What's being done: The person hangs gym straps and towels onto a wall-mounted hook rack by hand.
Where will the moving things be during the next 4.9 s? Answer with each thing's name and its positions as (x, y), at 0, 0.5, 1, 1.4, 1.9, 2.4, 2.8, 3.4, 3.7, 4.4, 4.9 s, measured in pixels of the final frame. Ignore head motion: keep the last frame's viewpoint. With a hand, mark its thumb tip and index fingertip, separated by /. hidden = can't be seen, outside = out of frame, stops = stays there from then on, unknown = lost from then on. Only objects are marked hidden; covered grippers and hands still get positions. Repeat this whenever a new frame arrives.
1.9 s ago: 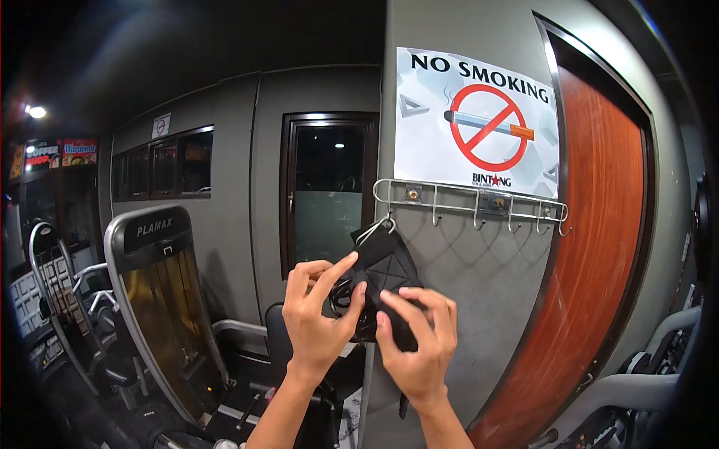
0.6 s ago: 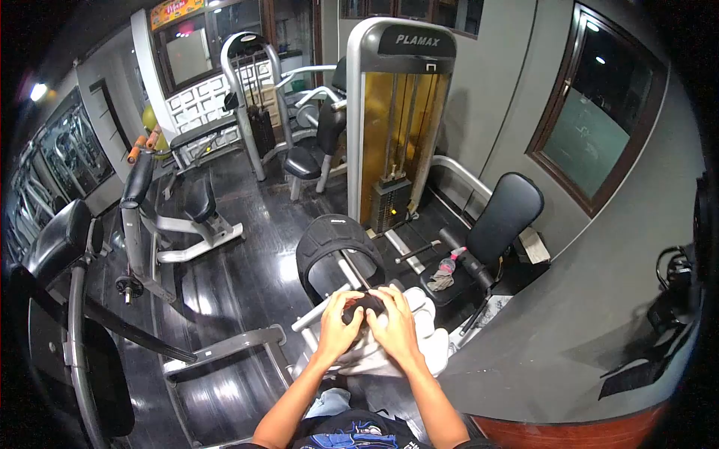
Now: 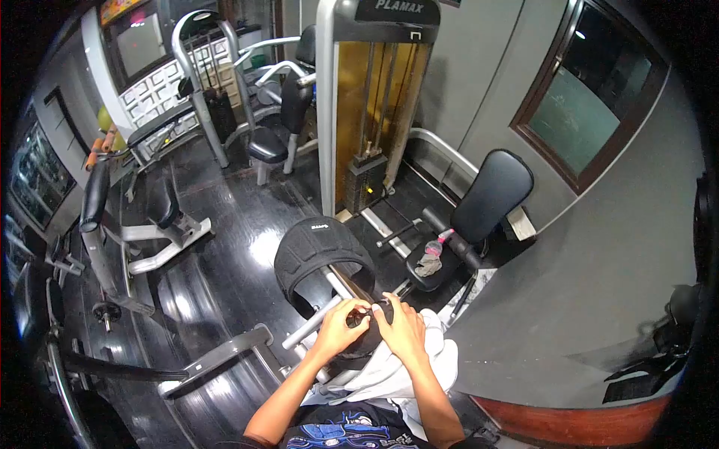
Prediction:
black gym strap with metal ring: (366, 331) (368, 325) (345, 306) (336, 293) (386, 362) (521, 420) (543, 447) (584, 436) (628, 422) hidden hidden
left hand: (368, 321)/(366, 306) (359, 319)/(362, 306) (333, 293)/(335, 285) (305, 277)/(310, 268) (390, 331)/(406, 327) (518, 420)/(524, 397) (553, 442)/(562, 423) (593, 436)/(601, 424) unknown
right hand: (376, 310)/(388, 296) (382, 308)/(384, 289) (359, 288)/(358, 271) (362, 314)/(361, 264) (448, 333)/(449, 321) (557, 402)/(547, 391) (575, 441)/(574, 427) (615, 431)/(614, 422) unknown

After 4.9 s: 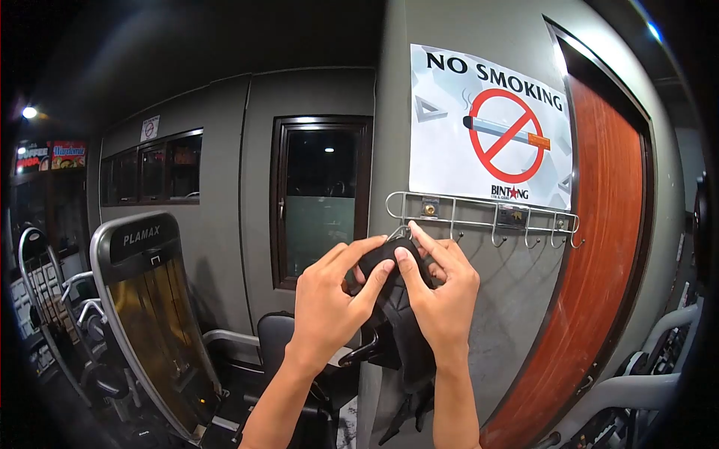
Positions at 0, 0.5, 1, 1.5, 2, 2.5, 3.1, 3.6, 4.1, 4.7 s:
black gym strap with metal ring: (398, 301) (393, 302) (415, 315) stops
left hand: (388, 266)/(380, 242) (386, 286)/(378, 250) (367, 370)/(362, 347) outside outside outside outside outside outside outside
right hand: (403, 254)/(415, 223) (399, 281)/(416, 245) (397, 395)/(391, 386) outside outside outside outside outside outside outside

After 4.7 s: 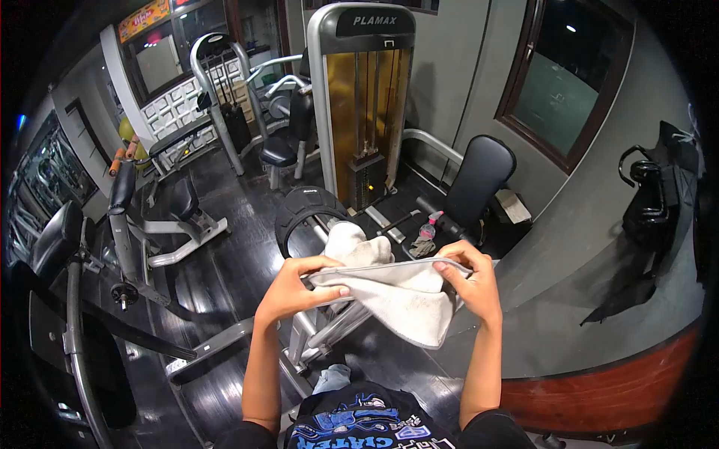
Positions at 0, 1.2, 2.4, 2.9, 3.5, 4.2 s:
white towel with gray trim: (402, 297) (555, 387) (629, 322) (637, 274) (637, 262) (632, 255)
left hand: (347, 298)/(344, 280) (577, 325)/(575, 320) unknown
right hand: (434, 266)/(438, 260) (601, 394)/(600, 392) unknown

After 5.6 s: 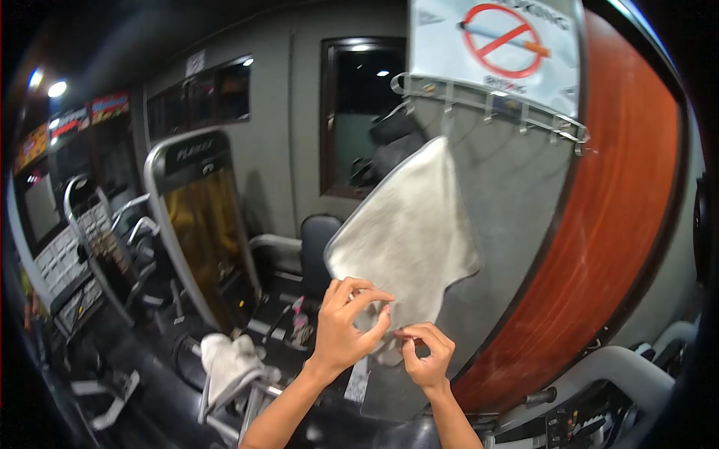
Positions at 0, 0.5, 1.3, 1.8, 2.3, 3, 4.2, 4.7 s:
white towel with gray trim: (230, 365) (230, 365) (225, 364) (227, 369) (218, 354) (206, 341) (405, 400) (446, 378)
left hand: (384, 312)/(388, 300) (279, 373)/(277, 363) (231, 395)/(217, 373) (197, 357)/(215, 363) (191, 352)/(201, 348) (207, 369)/(222, 356) (406, 377)/(409, 376) (453, 339)/(455, 326)
right hand: (405, 338)/(400, 329) (283, 370)/(279, 366) (236, 385)/(221, 368) (230, 356)/(227, 351) (227, 329)/(228, 326) (224, 392)/(214, 374) (434, 394)/(440, 390) (478, 351)/(484, 331)

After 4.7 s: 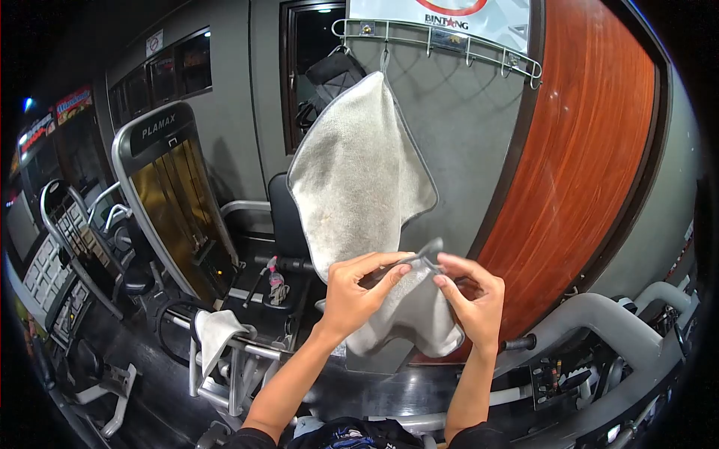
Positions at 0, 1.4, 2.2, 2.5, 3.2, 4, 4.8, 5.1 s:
white towel with gray trim: (402, 312) (367, 192) (369, 175) (370, 185) (393, 197) stops
white towel with gray trim: (217, 335) (217, 335) (217, 335) (217, 335) (217, 335) (217, 335) (212, 327) (208, 317)
left hand: (405, 269)/(406, 255) (381, 43)/(376, 43) (378, 47)/(377, 36) (380, 59)/(381, 46) (354, 175)/(366, 159) (222, 351)/(211, 335) (209, 355)/(208, 341) (192, 351)/(197, 316)
right hand: (434, 282)/(437, 260) (388, 54)/(400, 31) (385, 57)/(392, 42) (384, 66)/(392, 50) (342, 220)/(348, 188) (231, 355)/(216, 334) (222, 330)/(211, 324) (220, 304)/(211, 296)

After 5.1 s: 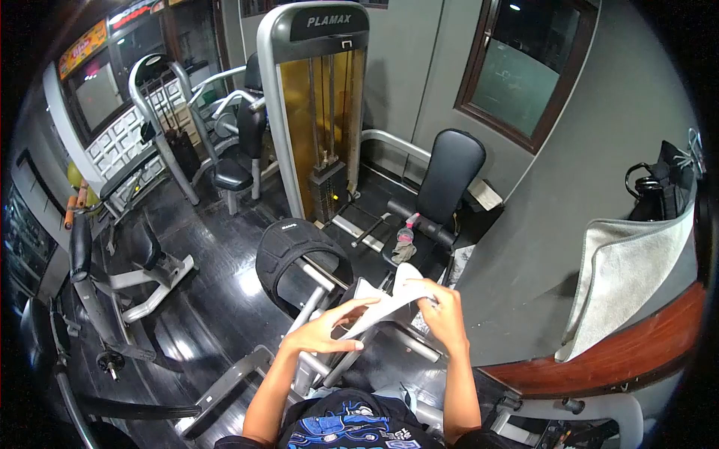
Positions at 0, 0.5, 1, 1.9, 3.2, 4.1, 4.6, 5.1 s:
white towel with gray trim: (388, 303) (402, 289) (402, 289) (456, 281) (540, 379) (601, 350) (625, 328) (639, 292)
left hand: (364, 352)/(375, 300) (360, 351)/(381, 279) (348, 292)/(376, 288) (388, 311)/(379, 279) (527, 343)/(532, 328) (608, 331)/(606, 319) (684, 278)/(682, 264) unknown
right hand: (420, 298)/(409, 284) (437, 271)/(428, 253) (432, 273)/(424, 261) (511, 263)/(506, 257) (581, 396)/(579, 376) (660, 319)/(646, 318) (680, 278)/(675, 262) unknown

